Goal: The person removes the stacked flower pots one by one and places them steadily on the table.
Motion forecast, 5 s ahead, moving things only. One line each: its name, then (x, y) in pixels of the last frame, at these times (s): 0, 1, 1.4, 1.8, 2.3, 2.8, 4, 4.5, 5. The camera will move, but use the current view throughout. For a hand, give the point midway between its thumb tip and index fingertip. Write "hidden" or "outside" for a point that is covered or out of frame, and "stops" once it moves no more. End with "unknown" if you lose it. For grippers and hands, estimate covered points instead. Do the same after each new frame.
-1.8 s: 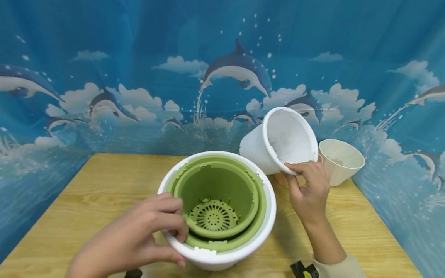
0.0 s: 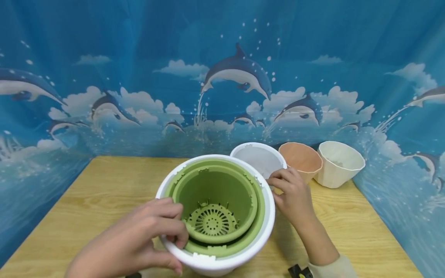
smaller green flower pot: (215, 204) (215, 204) (215, 204) (215, 204) (215, 204) (224, 197) (226, 200) (224, 194) (230, 191)
left hand: (181, 266) (188, 263) (193, 257) stops
right hand: (263, 184) (261, 182) (263, 183) (271, 172) (252, 205) (238, 229) (235, 227) (241, 220) (249, 217)

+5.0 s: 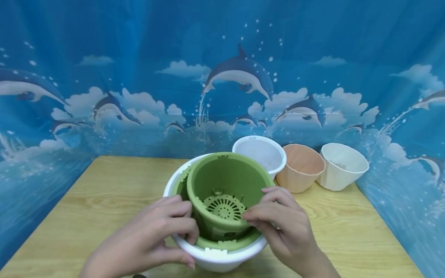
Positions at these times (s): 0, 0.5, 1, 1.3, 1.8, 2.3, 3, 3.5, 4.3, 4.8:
smaller green flower pot: (229, 195) (230, 198) (230, 196) (229, 196) (228, 196) (226, 190) (236, 175) (247, 165) (267, 153) (278, 147)
right hand: (249, 220) (240, 231) (246, 222) (245, 222) (248, 222) (255, 213) (270, 207) (282, 203) (300, 194) (310, 188)

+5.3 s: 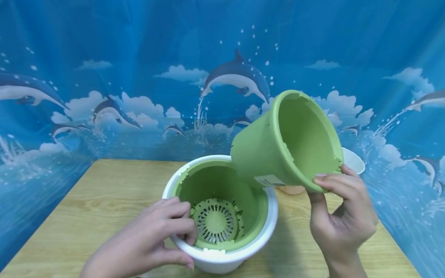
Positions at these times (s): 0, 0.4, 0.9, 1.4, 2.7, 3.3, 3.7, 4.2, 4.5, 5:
smaller green flower pot: (287, 144) (305, 143) (329, 143) (342, 158) (338, 195) (341, 199) (341, 201) (338, 206) stops
right hand: (315, 182) (327, 174) (340, 168) (348, 164) (328, 179) (318, 188) (315, 190) (312, 196) (316, 200) (306, 192)

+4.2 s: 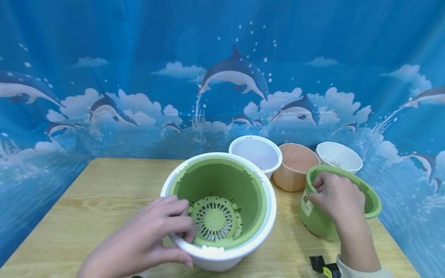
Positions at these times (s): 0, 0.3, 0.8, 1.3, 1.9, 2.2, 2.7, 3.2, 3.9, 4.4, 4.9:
right hand: (310, 193) (314, 197) (304, 189) (262, 206) (236, 245) (236, 244) (236, 246) (236, 247) (235, 247) (235, 248) (234, 240)

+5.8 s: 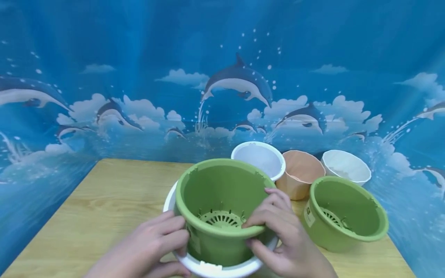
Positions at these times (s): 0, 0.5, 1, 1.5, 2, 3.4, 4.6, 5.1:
large green flower pot: (225, 211) (231, 212) (270, 188) (313, 168) (326, 190) (312, 223) (292, 225) (292, 225)
large white flower pot: (220, 231) (221, 234) (220, 231) (219, 228) (218, 228) (203, 228) (196, 227) (195, 227)
left hand: (186, 268) (189, 271) (188, 273) (189, 274) (190, 274) (175, 277) (170, 277) outside
right hand: (244, 234) (249, 236) (312, 234) (363, 217) (365, 203) (318, 226) (287, 256) (286, 259)

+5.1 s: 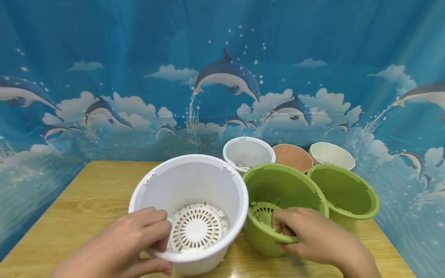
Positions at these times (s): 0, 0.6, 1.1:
large white flower pot: (190, 212) (190, 203) hidden
left hand: (167, 262) (169, 244) unknown

